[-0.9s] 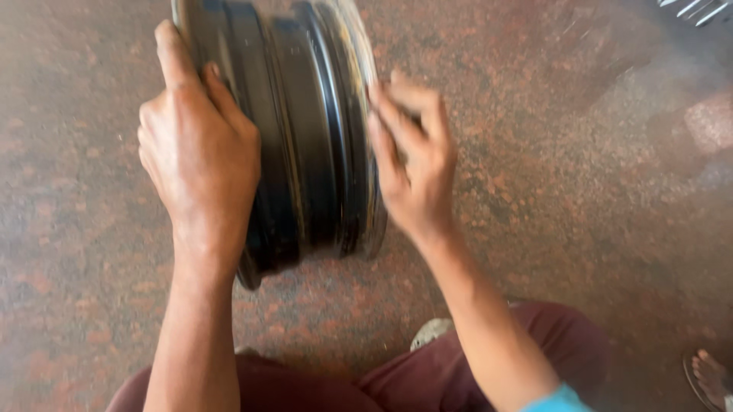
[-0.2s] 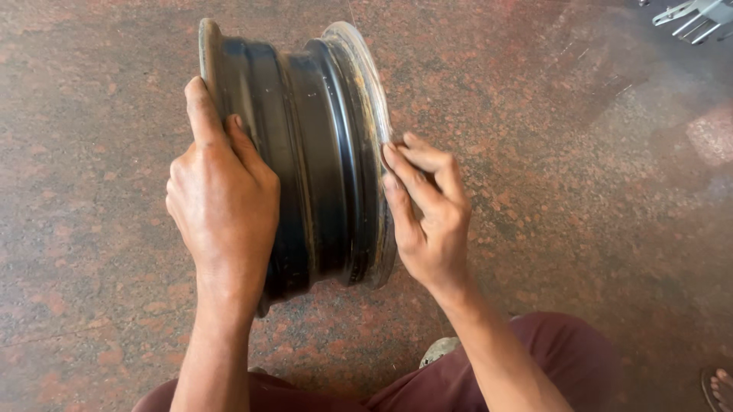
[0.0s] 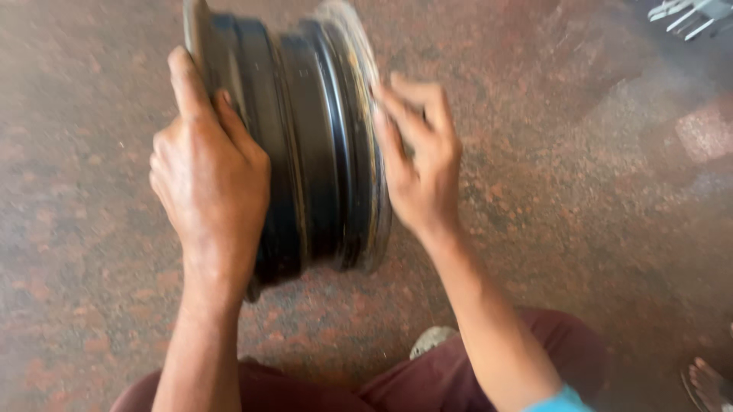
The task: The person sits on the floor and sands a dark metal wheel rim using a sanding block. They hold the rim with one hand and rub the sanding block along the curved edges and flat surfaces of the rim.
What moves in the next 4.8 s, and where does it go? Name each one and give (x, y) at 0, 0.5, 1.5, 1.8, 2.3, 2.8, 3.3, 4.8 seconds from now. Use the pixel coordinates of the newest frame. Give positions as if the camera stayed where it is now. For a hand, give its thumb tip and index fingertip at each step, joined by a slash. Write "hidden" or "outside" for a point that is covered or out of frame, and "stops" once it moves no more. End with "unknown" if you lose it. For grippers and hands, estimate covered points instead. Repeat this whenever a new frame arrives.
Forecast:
dark metal wheel rim: (294, 143) (292, 137) (288, 120) (286, 126) (293, 123) (289, 119) (294, 117) (291, 162)
small dark sanding block: (404, 114) (403, 113) (393, 106) (387, 122) (401, 165) (390, 118) (395, 100) (390, 123)
left hand: (214, 101)/(172, 57) (209, 90)/(173, 51) (210, 81)/(154, 28) (211, 89)/(160, 38) (219, 94)/(163, 47) (218, 88)/(158, 41) (226, 95)/(166, 43) (189, 87)/(139, 56)
right hand: (383, 129)/(379, 107) (377, 127)/(373, 101) (371, 126)/(368, 103) (364, 142)/(363, 118) (371, 152)/(369, 129) (366, 128)/(365, 102) (369, 111)/(367, 88) (364, 145)/(361, 122)

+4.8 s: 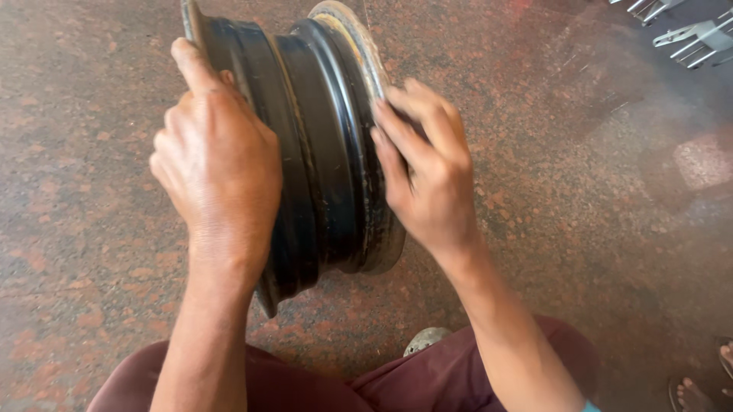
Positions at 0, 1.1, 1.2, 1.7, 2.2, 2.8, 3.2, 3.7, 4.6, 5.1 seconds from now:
small dark sanding block: (405, 124) (404, 127) (412, 159) (395, 109) (409, 108) (414, 149) (400, 122) (420, 168) (414, 172) (399, 111)
left hand: (217, 75)/(171, 42) (223, 106)/(177, 62) (226, 105)/(180, 60) (222, 115)/(173, 70) (223, 109)/(176, 60) (224, 108)/(178, 62) (226, 115)/(181, 73) (218, 107)/(171, 61) (218, 115)/(168, 69) (225, 121)/(180, 78)
right hand: (378, 144)/(377, 121) (372, 126)/(370, 102) (377, 147)/(376, 122) (376, 116)/(372, 91) (384, 120)/(380, 97) (386, 162)/(385, 135) (377, 149)/(378, 122) (388, 163)/(386, 134) (380, 165)/(380, 136) (379, 142)/(378, 112)

